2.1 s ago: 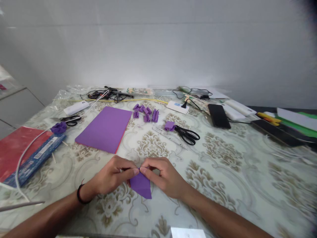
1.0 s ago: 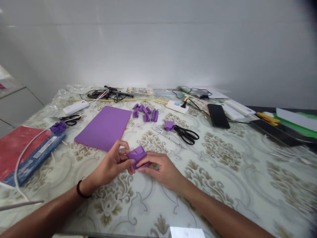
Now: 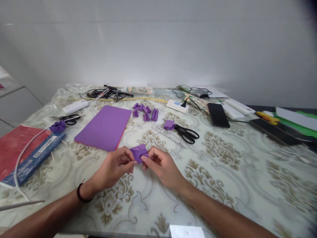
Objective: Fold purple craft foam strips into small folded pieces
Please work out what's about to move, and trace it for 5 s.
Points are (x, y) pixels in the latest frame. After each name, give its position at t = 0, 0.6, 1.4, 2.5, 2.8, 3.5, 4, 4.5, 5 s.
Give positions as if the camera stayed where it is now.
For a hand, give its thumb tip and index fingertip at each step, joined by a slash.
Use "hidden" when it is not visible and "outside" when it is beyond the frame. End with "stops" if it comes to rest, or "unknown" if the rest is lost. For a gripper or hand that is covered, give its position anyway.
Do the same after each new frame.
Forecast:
small purple craft sheet piece: (139, 153) (135, 166) (135, 171) (139, 158) (141, 160) (134, 159) (134, 163) (135, 162) (139, 157)
left hand: (138, 162)/(133, 161) (140, 172)/(141, 156) (137, 163)/(138, 158) (134, 156)/(130, 146) (138, 165)/(136, 167) (132, 150)/(135, 166) (131, 153)/(133, 167) (133, 153)/(139, 168) (128, 149)/(135, 149)
right hand: (141, 157)/(149, 164) (140, 169)/(143, 169) (140, 166)/(146, 174) (138, 169)/(139, 161) (141, 160)/(151, 167) (144, 163)/(140, 158) (140, 169)/(137, 160) (143, 161)/(139, 160) (143, 156)/(143, 158)

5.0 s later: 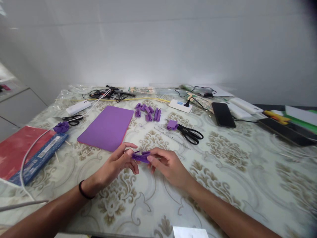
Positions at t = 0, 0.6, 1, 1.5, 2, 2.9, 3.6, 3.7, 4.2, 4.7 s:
small purple craft sheet piece: (141, 157) (141, 155) (134, 159) (136, 162) (141, 161) (139, 161) (141, 165) (141, 164) (140, 165) (140, 162)
left hand: (130, 150)/(137, 150) (134, 156)/(136, 149) (137, 159)/(135, 151) (141, 167)/(137, 153) (137, 162)/(142, 152) (135, 158)/(137, 156) (139, 160)/(132, 167) (138, 158)/(131, 164) (137, 158)/(129, 161) (138, 158)/(136, 154)
right hand: (146, 157)/(146, 159) (146, 158)/(145, 157) (146, 161)/(141, 160) (148, 160)/(144, 160) (149, 158)/(145, 160) (145, 160)/(145, 152) (145, 158)/(153, 167) (143, 159)/(154, 166) (144, 160)/(153, 162) (142, 161)/(147, 167)

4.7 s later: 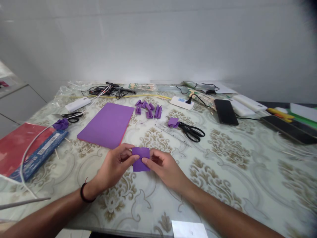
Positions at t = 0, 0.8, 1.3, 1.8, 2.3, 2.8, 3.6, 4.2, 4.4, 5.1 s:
small purple craft sheet piece: (141, 159) (141, 170) (140, 165) (143, 166) (141, 164) (141, 163) (143, 167) (144, 175) (144, 177) (142, 168)
left hand: (139, 156)/(137, 151) (142, 171)/(139, 175) (140, 163)/(135, 169) (141, 159)/(138, 174) (143, 163)/(142, 169) (143, 161)/(139, 169) (141, 160)/(141, 156) (136, 164)/(139, 169) (136, 164)/(138, 171) (139, 159)/(139, 157)
right hand: (142, 158)/(148, 164) (143, 164)/(147, 173) (144, 160)/(154, 171) (144, 161)/(156, 170) (143, 160)/(148, 169) (143, 159)/(154, 168) (145, 157)/(144, 157) (151, 165)/(146, 170) (153, 166)/(147, 170) (144, 158)/(145, 157)

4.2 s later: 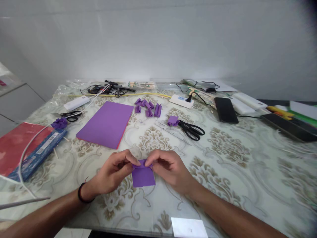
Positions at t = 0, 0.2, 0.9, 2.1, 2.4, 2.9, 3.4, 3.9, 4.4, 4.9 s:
small purple craft sheet piece: (143, 174) (143, 176) (142, 167) (139, 169) (140, 171) (138, 165) (137, 166) (141, 153) stops
left hand: (136, 163)/(138, 168) (135, 163)/(137, 170) (138, 158)/(138, 155) (138, 159)/(139, 165) (139, 164)/(139, 167) (138, 157)/(135, 153) (133, 162)/(135, 165) (139, 164)/(136, 164) (138, 157)/(133, 165) (139, 158)/(132, 166)
right hand: (150, 164)/(146, 169) (152, 165)/(146, 169) (143, 157)/(144, 156) (141, 159)/(146, 163) (143, 160)/(145, 164) (141, 175)/(136, 169) (143, 171)/(140, 169) (144, 161)/(143, 161) (144, 159)/(150, 166) (144, 158)/(154, 165)

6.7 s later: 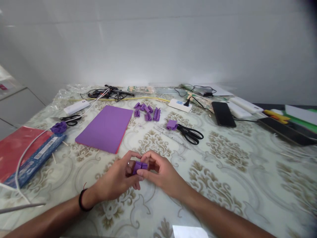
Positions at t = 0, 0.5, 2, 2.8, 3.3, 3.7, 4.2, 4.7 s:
small purple craft sheet piece: (140, 167) (140, 170) (141, 176) (139, 171) (140, 171) (138, 174) (138, 168) (140, 168)
left hand: (144, 175)/(142, 161) (142, 178)/(143, 161) (140, 167)/(136, 180) (137, 163)/(134, 175) (140, 167)/(134, 180) (141, 173)/(133, 185) (139, 162)/(134, 178) (144, 175)/(138, 182)
right hand: (138, 171)/(142, 165) (138, 167)/(145, 178) (143, 172)/(151, 179) (141, 166)/(145, 180) (140, 167)/(152, 180) (138, 169)/(151, 180) (139, 170)/(149, 177) (143, 164)/(154, 176)

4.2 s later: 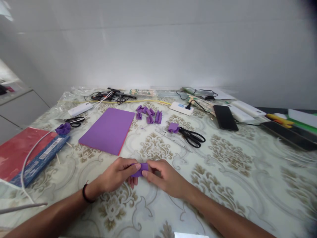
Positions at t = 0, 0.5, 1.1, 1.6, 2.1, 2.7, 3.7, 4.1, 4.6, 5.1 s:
small purple craft sheet piece: (140, 170) (142, 170) (141, 171) (138, 176) (138, 166) (141, 168) (142, 177) (142, 176) (145, 165) (141, 174)
left hand: (141, 164)/(136, 180) (146, 177)/(140, 184) (142, 168)/(140, 177) (140, 167)/(132, 179) (143, 168)/(139, 179) (143, 173)/(138, 183) (142, 170)/(133, 185) (141, 167)/(132, 181) (140, 166)/(134, 179) (143, 172)/(138, 183)
right hand: (141, 172)/(151, 180) (145, 166)/(156, 178) (146, 166)/(146, 169) (141, 172)/(143, 172) (145, 166)/(153, 179) (143, 169)/(151, 181) (141, 172)/(157, 183) (142, 172)/(157, 184) (147, 166)/(156, 175) (144, 172)/(153, 188)

